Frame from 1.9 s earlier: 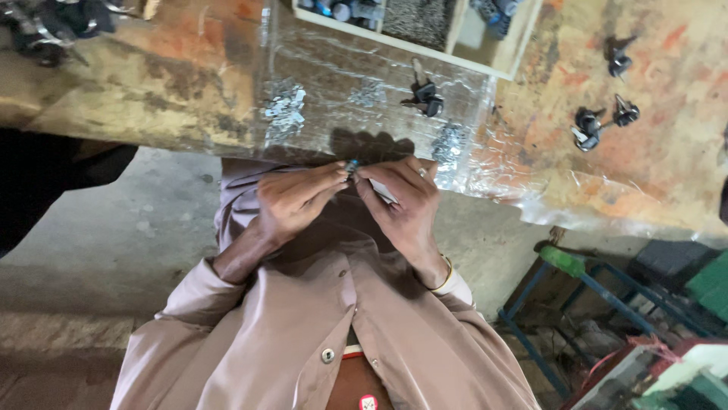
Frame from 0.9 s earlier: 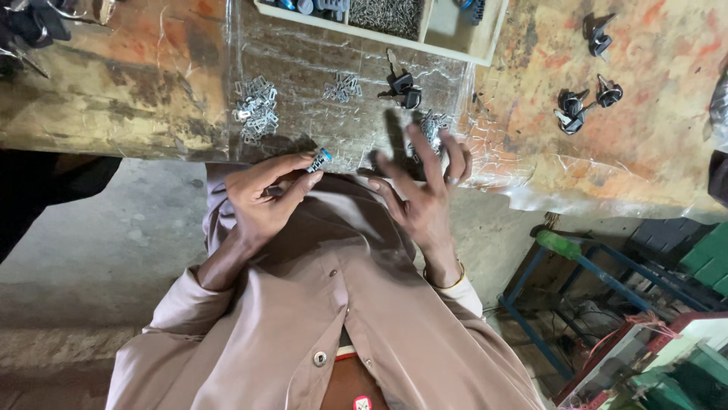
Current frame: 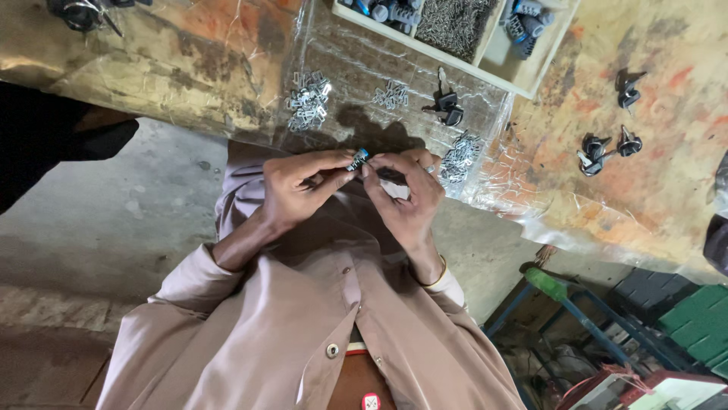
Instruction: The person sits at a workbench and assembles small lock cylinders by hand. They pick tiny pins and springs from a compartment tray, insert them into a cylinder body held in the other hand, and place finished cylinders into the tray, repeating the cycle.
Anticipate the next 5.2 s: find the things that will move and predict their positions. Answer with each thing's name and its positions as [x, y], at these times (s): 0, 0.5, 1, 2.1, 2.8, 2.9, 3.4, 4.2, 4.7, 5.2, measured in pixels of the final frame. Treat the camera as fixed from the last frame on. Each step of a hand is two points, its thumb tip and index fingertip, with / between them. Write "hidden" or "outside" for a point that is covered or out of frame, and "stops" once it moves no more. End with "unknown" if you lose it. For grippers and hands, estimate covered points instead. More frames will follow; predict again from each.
small lock cylinder with blue end: [357, 161] [320, 151] [323, 153] [316, 147] [359, 158] [358, 157] [349, 157] [340, 154] [359, 160] [361, 158]
left hand: [347, 174]/[347, 155] [312, 165]/[309, 146] [315, 168]/[312, 151] [308, 162]/[304, 145] [347, 170]/[347, 152] [347, 171]/[348, 151] [338, 170]/[338, 153] [329, 166]/[328, 149] [346, 172]/[347, 155] [348, 171]/[350, 153]
right hand: [367, 168]/[379, 159] [341, 161]/[338, 135] [358, 176]/[359, 166] [338, 153]/[339, 125] [386, 160]/[391, 154] [376, 166]/[381, 158] [366, 157]/[372, 133] [359, 159]/[384, 127] [387, 180]/[388, 170] [395, 161]/[397, 153]

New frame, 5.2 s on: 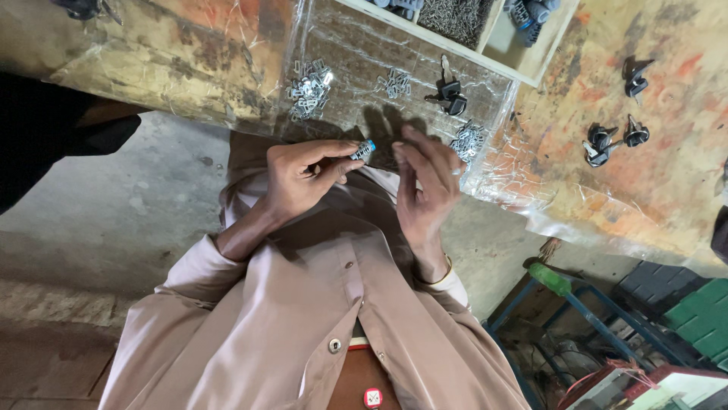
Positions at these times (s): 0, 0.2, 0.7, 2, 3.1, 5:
small lock cylinder with blue end: [363, 150] [363, 150] [366, 153] [363, 153] [367, 164] hidden
left hand: [351, 164]/[352, 145] [352, 163]/[353, 144] [348, 165]/[354, 151] [351, 166]/[352, 149] [364, 168]/[371, 153] [376, 152]/[372, 132]
right hand: [398, 152]/[400, 144] [386, 158]/[390, 151] [370, 172]/[376, 162] [387, 175]/[390, 168] [450, 125]/[469, 113] outside

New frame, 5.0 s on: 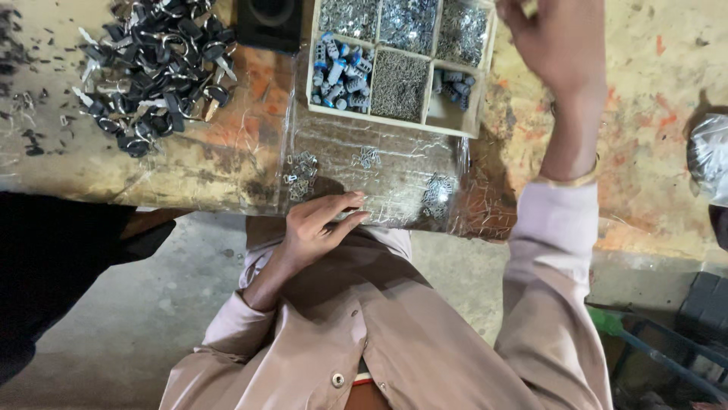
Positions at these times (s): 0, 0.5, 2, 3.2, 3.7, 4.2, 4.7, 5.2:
small lock cylinder with blue end: hidden hidden [427, 95] [393, 83] [389, 84] [396, 87] [389, 92] [397, 80]
left hand: [363, 213]/[357, 198] [369, 228]/[372, 207] [418, 95]/[427, 84] [387, 95]/[391, 75] [387, 95]/[387, 75] [389, 100]/[388, 82] [390, 98]/[387, 82] [389, 92]/[388, 73]
right hand: [513, 30]/[515, 19] [541, 162]/[551, 148] [419, 162]/[426, 149] [410, 90]/[410, 76] [404, 89]/[405, 76] [411, 90]/[411, 78] [401, 100]/[397, 82] [417, 86]/[420, 77]

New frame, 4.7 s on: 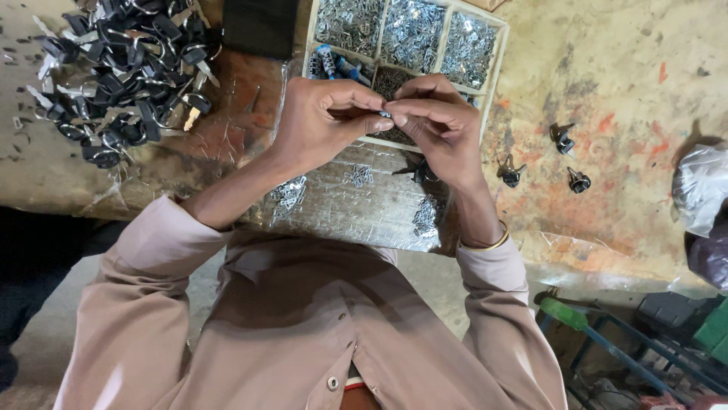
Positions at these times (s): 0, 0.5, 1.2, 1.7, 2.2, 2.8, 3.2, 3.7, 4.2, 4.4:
small lock cylinder with blue end: [384, 113] [393, 101] [386, 109] [392, 104] [393, 105] [388, 106] [387, 108] [383, 105] [390, 104] [391, 105]
right hand: [396, 120]/[393, 103] [413, 104]/[418, 96] [396, 109]/[398, 100] [404, 111]/[410, 101] [407, 106]/[409, 95] [402, 106]/[403, 95] [404, 109]/[404, 98] [395, 109]/[396, 97] [404, 110]/[407, 100] [413, 98]/[418, 93]

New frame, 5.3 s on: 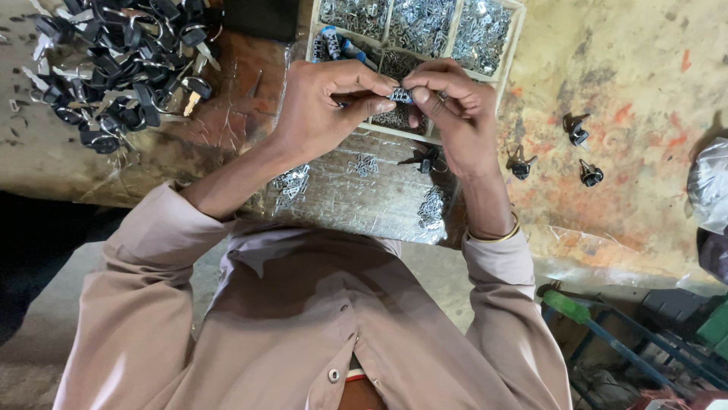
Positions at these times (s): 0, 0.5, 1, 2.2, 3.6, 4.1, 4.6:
small lock cylinder with blue end: [399, 96] [401, 90] [403, 86] [345, 221] [342, 221] [348, 228] [342, 227]
left hand: [388, 101]/[388, 88] [389, 98]/[388, 84] [391, 94]/[386, 76] [337, 233]/[334, 218] [335, 233]/[332, 219] [339, 238]/[337, 227] [334, 239]/[331, 226]
right hand: [418, 94]/[413, 83] [438, 100]/[434, 72] [406, 187]/[412, 169] [365, 228]/[363, 216] [367, 232]/[367, 227] [363, 237]/[364, 227] [382, 247]/[412, 217]

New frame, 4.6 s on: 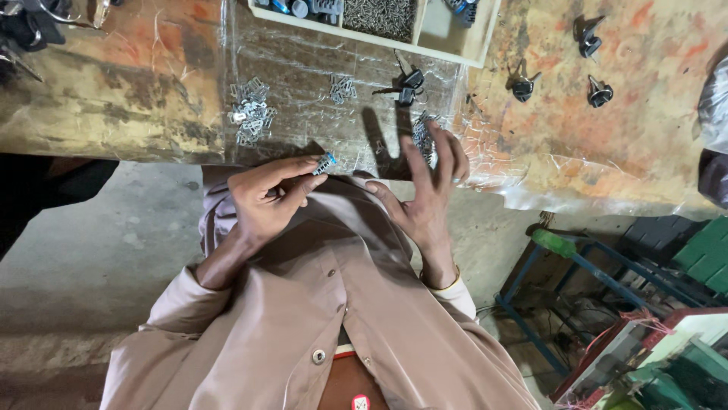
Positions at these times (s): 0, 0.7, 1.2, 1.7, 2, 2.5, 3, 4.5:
small lock cylinder with blue end: [324, 164] [325, 162] [328, 159] [332, 159] [318, 158] [312, 157] [314, 156] [347, 179]
left hand: [316, 179]/[312, 163] [316, 176]/[310, 161] [317, 173]/[315, 155] [318, 174]/[318, 159] [311, 170]/[304, 155] [306, 172]/[299, 156] [309, 170]/[300, 155] [335, 190]/[334, 177]
right hand: [369, 183]/[401, 148] [367, 193]/[365, 184] [339, 170]/[343, 151] [337, 171]/[346, 152] [343, 154]/[339, 131] [342, 151]/[358, 107] [347, 182]/[353, 162] [360, 190]/[365, 175]

